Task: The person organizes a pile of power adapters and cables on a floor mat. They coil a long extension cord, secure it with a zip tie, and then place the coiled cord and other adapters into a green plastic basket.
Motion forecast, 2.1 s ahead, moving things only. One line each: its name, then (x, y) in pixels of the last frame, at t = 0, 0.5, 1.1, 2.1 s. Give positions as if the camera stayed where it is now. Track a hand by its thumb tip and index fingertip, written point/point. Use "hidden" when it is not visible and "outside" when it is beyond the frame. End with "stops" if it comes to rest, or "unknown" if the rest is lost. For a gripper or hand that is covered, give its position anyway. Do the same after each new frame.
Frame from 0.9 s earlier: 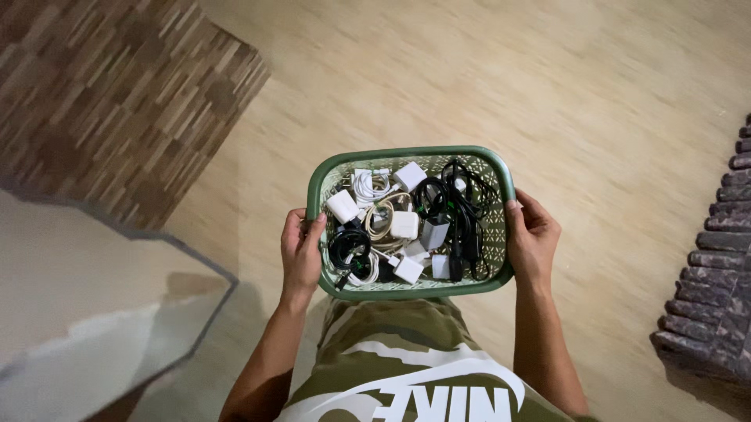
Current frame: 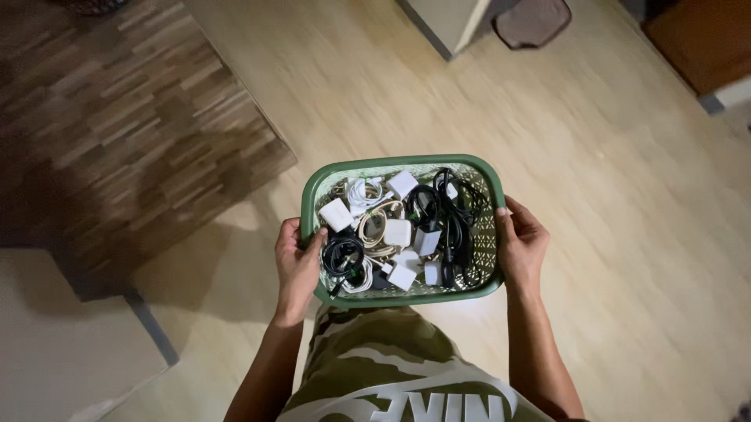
green plastic basket of adapters and cables: (402, 230) (406, 217) (404, 220) (395, 178)
left hand: (323, 228)/(314, 225) (320, 222)/(313, 215) (320, 216)/(327, 214) (314, 182)/(316, 173)
right hand: (500, 210)/(501, 198) (505, 203)/(507, 193) (500, 198)/(499, 185) (482, 186)/(465, 182)

